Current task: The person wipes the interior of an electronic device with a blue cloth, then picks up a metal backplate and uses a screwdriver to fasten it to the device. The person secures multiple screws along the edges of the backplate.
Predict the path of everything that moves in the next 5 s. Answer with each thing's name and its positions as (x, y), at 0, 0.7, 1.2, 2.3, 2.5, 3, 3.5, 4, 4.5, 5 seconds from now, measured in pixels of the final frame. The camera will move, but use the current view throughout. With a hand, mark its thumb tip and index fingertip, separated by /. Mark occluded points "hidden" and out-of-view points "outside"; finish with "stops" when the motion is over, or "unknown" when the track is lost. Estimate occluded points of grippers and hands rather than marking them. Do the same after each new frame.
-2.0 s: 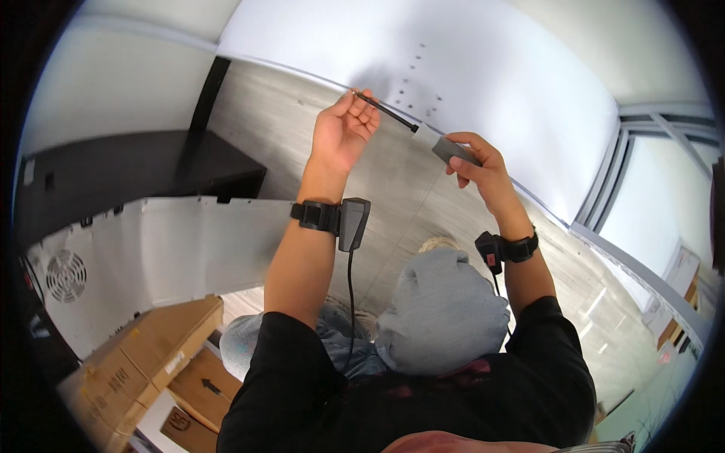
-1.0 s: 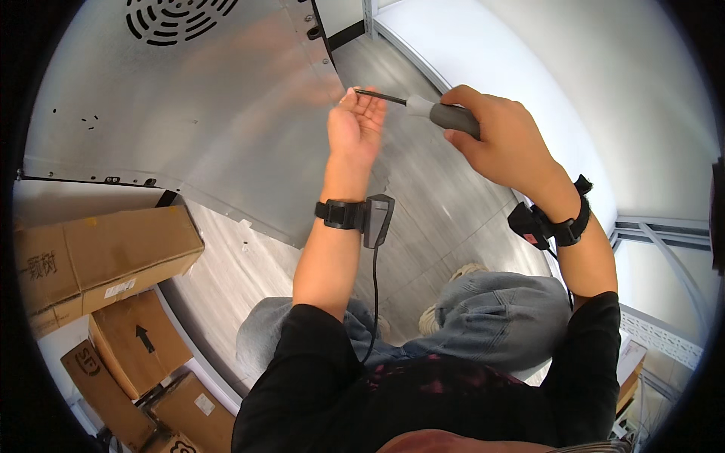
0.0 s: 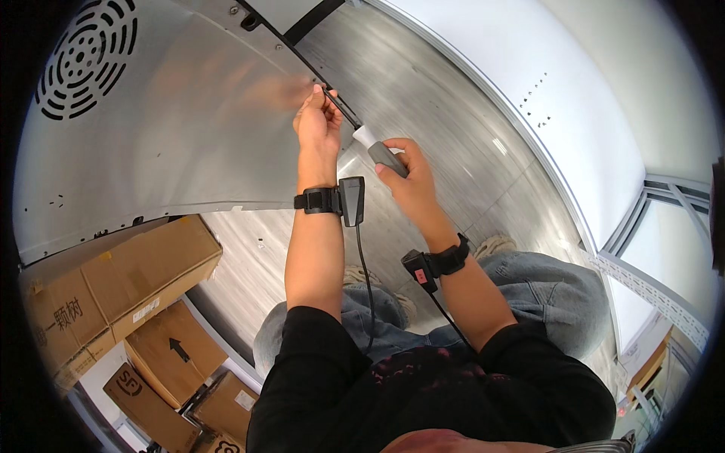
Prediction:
gray-handled screwdriver: (365, 136) (381, 164) (366, 135) (360, 128) (367, 123) (364, 126) (363, 126) (364, 121) (365, 126) (381, 120)
small metal screw: (318, 85) (342, 117) (318, 82) stops
left hand: (316, 87)/(324, 87) (337, 116)/(345, 119) (314, 85)/(326, 88) (316, 87)/(322, 85) (317, 87)/(322, 84) (315, 86)/(320, 85) (315, 87)/(320, 84) (313, 86)/(318, 84) (312, 84)/(317, 83) (316, 87)/(323, 84)
right hand: (378, 167)/(386, 147) (392, 188)/(397, 170) (380, 167)/(386, 146) (372, 159)/(385, 133) (384, 146)/(400, 130) (391, 143)/(404, 135) (383, 151)/(395, 140) (393, 136)/(389, 140) (397, 143)/(392, 150) (412, 137)/(406, 145)

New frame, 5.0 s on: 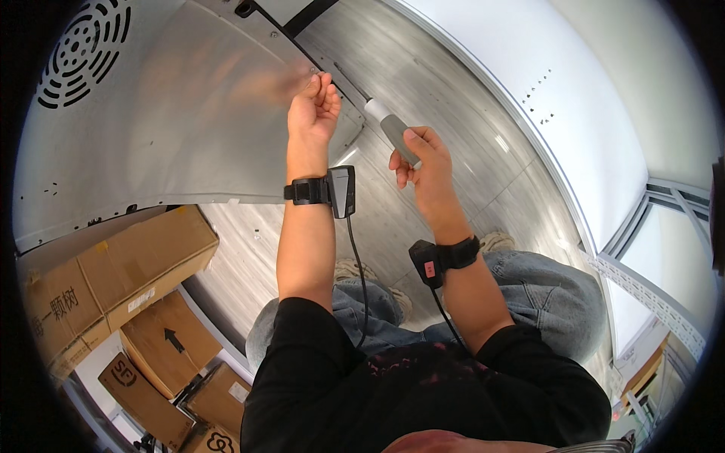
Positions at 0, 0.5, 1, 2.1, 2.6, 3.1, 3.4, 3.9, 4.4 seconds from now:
gray-handled screwdriver: (377, 111) (387, 107) (519, 145) (492, 135) (447, 117) (430, 142) (398, 152) (377, 142) (372, 141)
small metal screw: hidden hidden hidden (467, 70) (389, 64) (373, 110) (356, 120) (339, 100) (334, 94)
left hand: (314, 77)/(321, 75) (341, 83)/(347, 80) (511, 97)/(509, 93) (463, 67)/(469, 69) (385, 61)/(392, 63) (372, 106)/(375, 107) (356, 119)/(358, 119) (338, 99)/(341, 103) (334, 95)/(340, 99)
right hand: (409, 129)/(403, 137) (415, 126)/(408, 132) (521, 171)/(519, 169) (502, 163)/(503, 155) (467, 144)/(471, 131) (450, 162)/(454, 150) (412, 173)/(420, 163) (387, 168)/(395, 156) (380, 166)/(389, 154)

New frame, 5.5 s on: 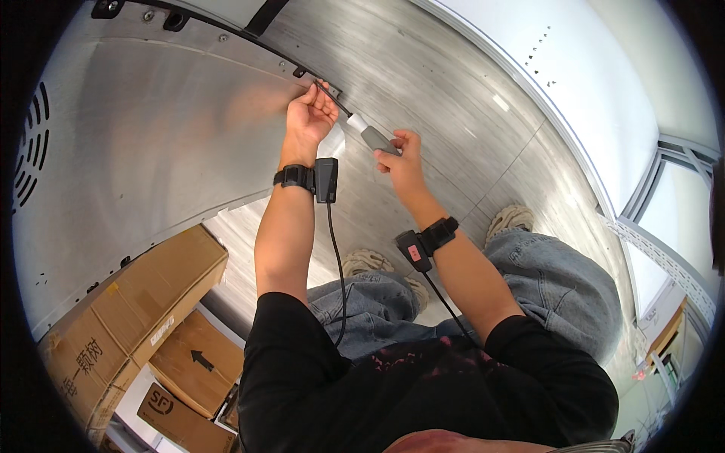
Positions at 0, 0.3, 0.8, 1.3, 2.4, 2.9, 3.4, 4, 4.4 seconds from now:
gray-handled screwdriver: (359, 123) (361, 120) (360, 118) (357, 120) (363, 121) (382, 115) (470, 111) (529, 150) (526, 141)
left hand: (313, 85)/(320, 82) (312, 86)/(319, 83) (313, 86)/(320, 83) (313, 85)/(319, 82) (312, 86)/(318, 82) (317, 89)/(324, 85) (439, 63)/(438, 59) (527, 70)/(523, 62) (516, 76)/(513, 65)
right hand: (385, 136)/(389, 135) (395, 132)/(395, 132) (400, 128)/(394, 135) (391, 128)/(386, 147) (383, 132)/(383, 148) (401, 131)/(399, 143) (476, 134)/(466, 136) (528, 171)/(520, 167) (525, 163)/(517, 162)

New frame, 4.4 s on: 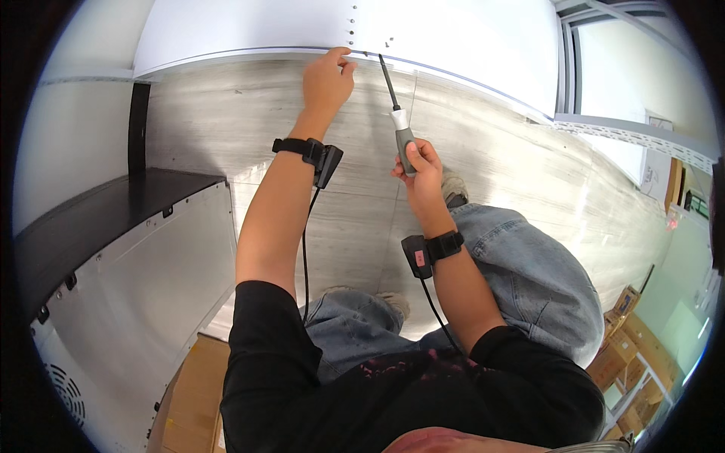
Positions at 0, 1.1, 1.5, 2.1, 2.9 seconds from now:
gray-handled screwdriver: (400, 119) (345, 136) (287, 181) (284, 197) (291, 215)
small metal screw: (349, 57) (295, 93) (225, 169) (228, 195) (250, 214)
left hand: (355, 62)/(347, 53) (283, 101)/(286, 97) (220, 172)/(222, 166) (222, 199)/(225, 194) (246, 216)/(249, 211)
right hand: (411, 142)/(404, 144) (361, 155)/(361, 142) (310, 186)/(306, 174) (305, 200)/(300, 190) (307, 216)/(306, 201)

